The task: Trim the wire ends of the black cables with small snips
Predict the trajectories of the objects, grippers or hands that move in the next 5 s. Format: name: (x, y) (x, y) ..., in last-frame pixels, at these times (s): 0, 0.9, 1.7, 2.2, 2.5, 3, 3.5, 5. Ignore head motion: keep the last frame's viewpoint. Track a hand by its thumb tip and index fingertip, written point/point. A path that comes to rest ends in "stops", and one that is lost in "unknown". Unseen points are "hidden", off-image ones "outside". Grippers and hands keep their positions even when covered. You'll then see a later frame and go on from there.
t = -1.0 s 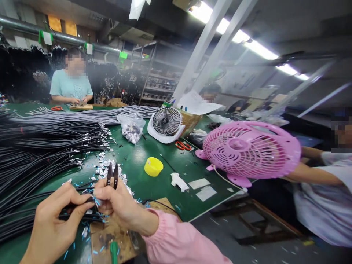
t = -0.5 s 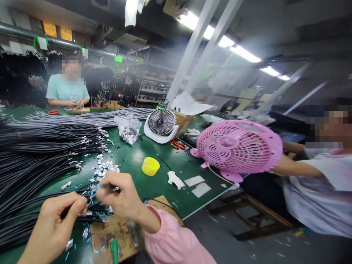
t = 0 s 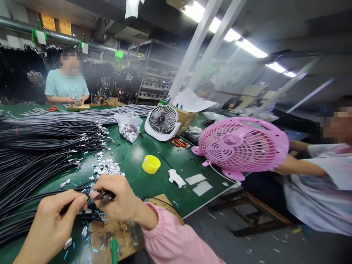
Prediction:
small black snips: (106, 194) (112, 178) (108, 194) (111, 191) (108, 200) (135, 160) (113, 188) (109, 185)
bunch of black cables: (66, 209) (67, 212) (60, 210) (55, 209) (62, 210) (61, 214) (64, 209) (68, 211)
right hand: (89, 197)/(91, 201) (93, 186)/(102, 195) (91, 198)/(89, 198) (94, 190)/(91, 192) (88, 203)/(94, 206) (112, 163)/(119, 176) (93, 190)/(104, 201) (89, 197)/(98, 204)

